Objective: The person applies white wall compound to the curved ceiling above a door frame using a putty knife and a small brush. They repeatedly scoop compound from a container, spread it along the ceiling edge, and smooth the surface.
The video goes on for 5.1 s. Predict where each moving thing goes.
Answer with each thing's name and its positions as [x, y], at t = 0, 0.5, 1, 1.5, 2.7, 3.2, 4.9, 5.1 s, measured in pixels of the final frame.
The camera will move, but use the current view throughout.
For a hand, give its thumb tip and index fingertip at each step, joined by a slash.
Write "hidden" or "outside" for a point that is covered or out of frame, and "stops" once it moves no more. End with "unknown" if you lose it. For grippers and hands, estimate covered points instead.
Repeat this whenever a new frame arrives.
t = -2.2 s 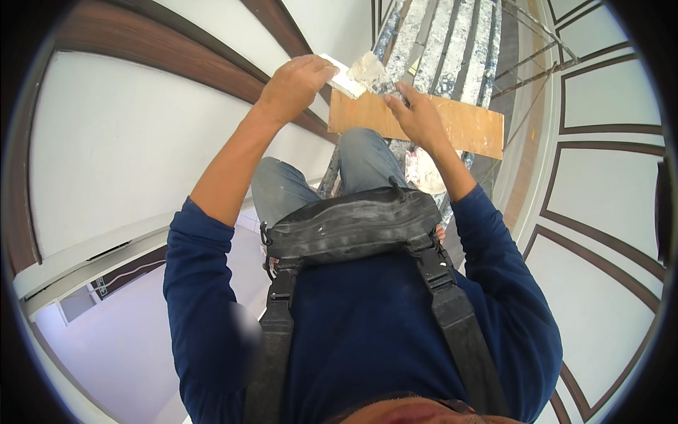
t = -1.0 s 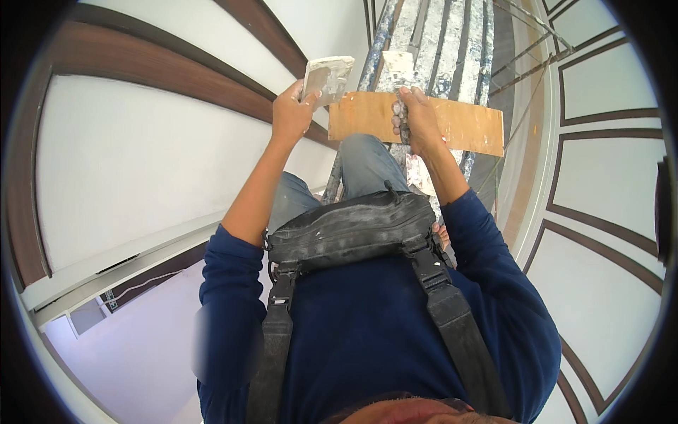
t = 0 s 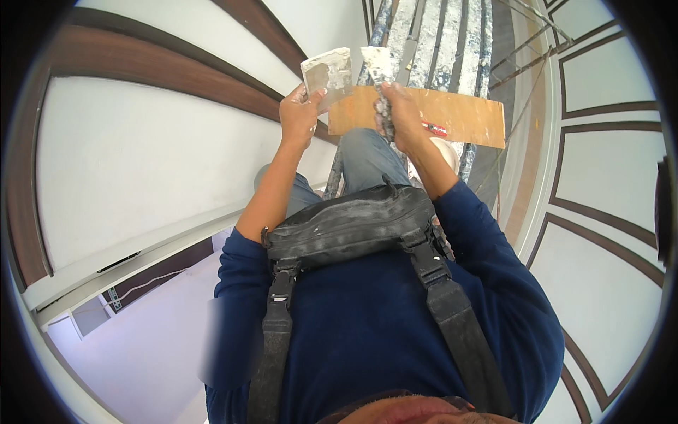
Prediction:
wide rectangular scraper blade: [327, 75] [335, 79] [343, 83] [337, 98] [319, 144] [316, 144] hidden hidden
compound-covered putty knife: [379, 78] [367, 102] [377, 89] [354, 79] [448, 196] [463, 194] hidden hidden
left hand: [322, 90]/[323, 84] [330, 90]/[325, 80] [339, 93]/[333, 81] [335, 105]/[330, 92] [312, 148]/[310, 143] [307, 149]/[306, 144] [109, 117]/[86, 104] [101, 140]/[87, 124]
right hand: [383, 84]/[382, 93] [374, 111]/[374, 120] [382, 100]/[384, 111] [366, 86]/[369, 87] [451, 221]/[452, 201] [463, 219]/[470, 199] unknown

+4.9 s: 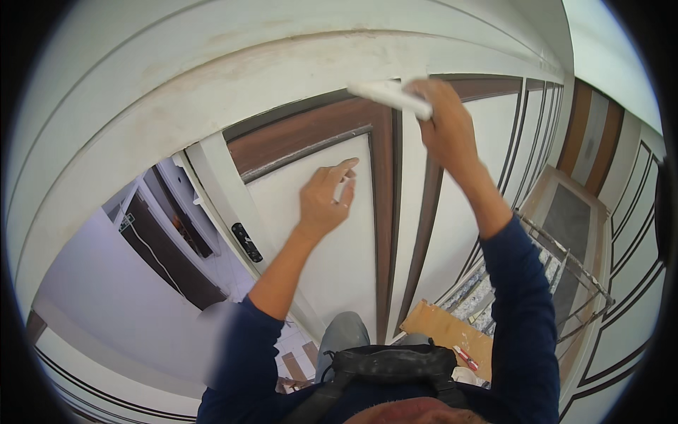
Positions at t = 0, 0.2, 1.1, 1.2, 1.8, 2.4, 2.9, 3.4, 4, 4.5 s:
wide rectangular scraper blade: [390, 98] [353, 36] hidden hidden hidden hidden [395, 25] [419, 163] [331, 209] [370, 227]
red utility knife: [466, 357] [466, 357] [466, 357] [466, 357] [466, 357] [466, 357] [466, 357] [466, 357] [462, 351] [494, 286]
left hand: [357, 184]/[361, 164] [338, 185]/[349, 170] [341, 192]/[348, 182] [340, 192]/[347, 183] [340, 33]/[340, 14] [357, 22]/[355, 24] [381, 23]/[375, 23] [407, 176]/[407, 157] [321, 206]/[315, 205] [360, 232]/[349, 229]
right hand: [419, 111]/[412, 92] [383, 44]/[376, 30] [372, 24]/[376, 17] [372, 24]/[374, 15] [374, 25]/[368, 11] [390, 24]/[385, 14] [408, 28]/[406, 20] [429, 166]/[425, 154] [473, 354]/[475, 355] [493, 294]/[496, 292]

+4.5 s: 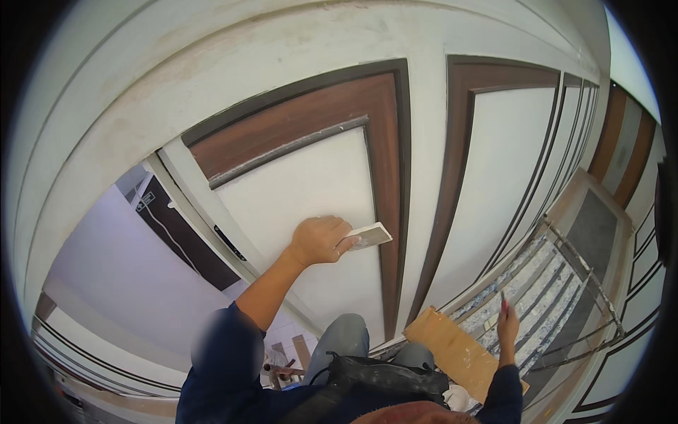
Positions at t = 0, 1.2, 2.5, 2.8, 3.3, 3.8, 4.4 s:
red utility knife: [504, 305] [359, 8] [338, 15] [354, 13] [366, 16] hidden hidden
right hand: [502, 314]/[505, 312] [381, 14]/[385, 4] [370, 17]/[380, 10] [384, 15]/[395, 10] [389, 17]/[396, 10] [393, 17]/[398, 10] [400, 17]/[409, 10]

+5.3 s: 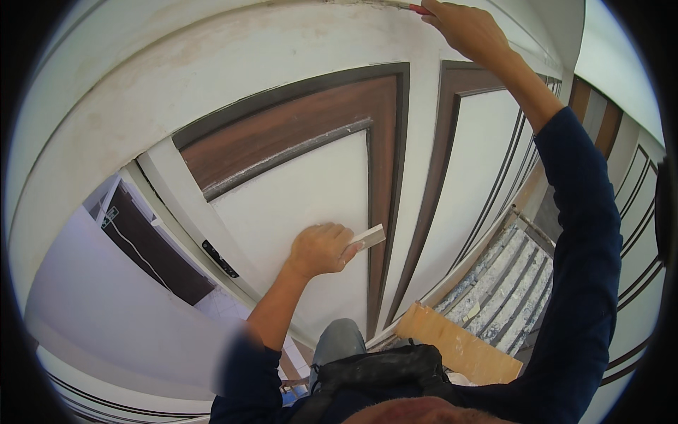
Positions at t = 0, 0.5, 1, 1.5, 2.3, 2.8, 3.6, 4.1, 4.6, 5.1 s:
wide rectangular scraper blade: [368, 238] [366, 238] [363, 240] [367, 237] [367, 238] [367, 240] [365, 240] [365, 240] [367, 242] [351, 243]
red utility knife: [417, 10] [409, 9] [424, 14] hidden hidden outside [444, 19] [460, 24] [473, 201] [445, 329]
left hand: [356, 243]/[343, 242] [356, 243]/[343, 243] [355, 245]/[342, 244] [358, 243]/[344, 242] [359, 243]/[345, 243] [358, 243]/[344, 243] [354, 245]/[340, 245] [353, 245]/[340, 245] [350, 246]/[340, 243] [343, 235]/[333, 236]
right hand: [422, 16]/[430, 11] [414, 14]/[424, 8] [429, 17]/[439, 14] outside outside [424, 5]/[434, 1] [434, 19]/[444, 15] [450, 22]/[457, 17] [475, 202]/[478, 201] [448, 333]/[449, 328]

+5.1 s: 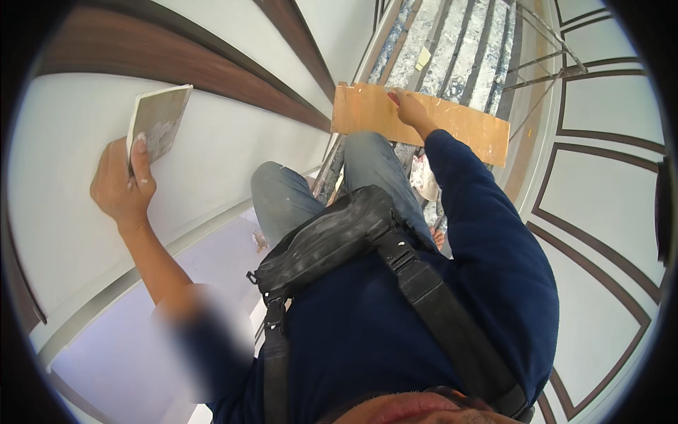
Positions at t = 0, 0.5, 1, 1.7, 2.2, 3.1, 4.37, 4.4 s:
wide rectangular scraper blade: [158, 124] [157, 134] [160, 138] [90, 115] hidden hidden hidden hidden
red utility knife: [393, 95] [411, 97] [418, 111] [418, 131] stops
left hand: [137, 135]/[133, 144] [135, 147]/[133, 155] [141, 151]/[135, 158] [96, 124]/[61, 142] [57, 180]/[30, 173] [62, 180]/[40, 164] [64, 157]/[38, 142] [65, 157]/[39, 142]
right hand: [399, 100]/[398, 93] [410, 104]/[410, 96] [417, 113]/[414, 119] [98, 64]/[82, 69] unknown

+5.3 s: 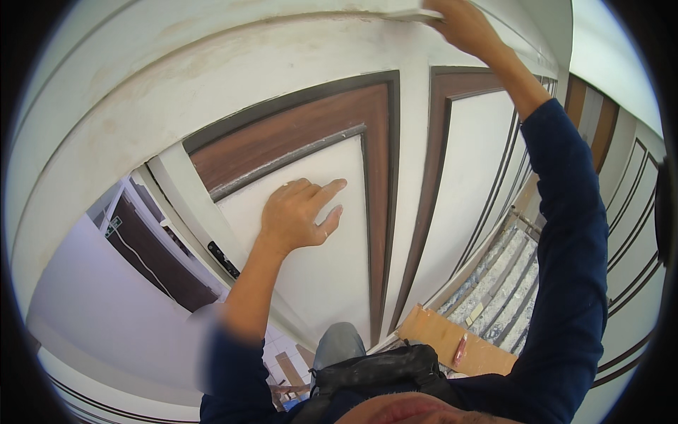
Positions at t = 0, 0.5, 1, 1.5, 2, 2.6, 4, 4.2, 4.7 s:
wide rectangular scraper blade: [413, 16] [366, 12] [459, 28] [396, 26] [393, 12] [468, 330] [484, 356] stops
crumpled pink-and-white plastic bag: hidden hidden hidden hidden hidden hidden [438, 385] [440, 381] [466, 391]
left hand: [331, 206]/[340, 184] [332, 208]/[338, 184] [338, 207]/[346, 184] [336, 207]/[342, 184] [337, 205]/[346, 183] [330, 203]/[330, 198] [262, 180]/[259, 172] [269, 183]/[271, 176] [256, 196]/[260, 188]
right hand: [425, 20]/[423, 9] [380, 16]/[378, 5] [460, 28]/[460, 13] [397, 44]/[407, 37] [388, 23]/[393, 17] [464, 328]/[463, 326] [469, 387]/[470, 389] [436, 385]/[446, 385] [474, 394]/[473, 396]

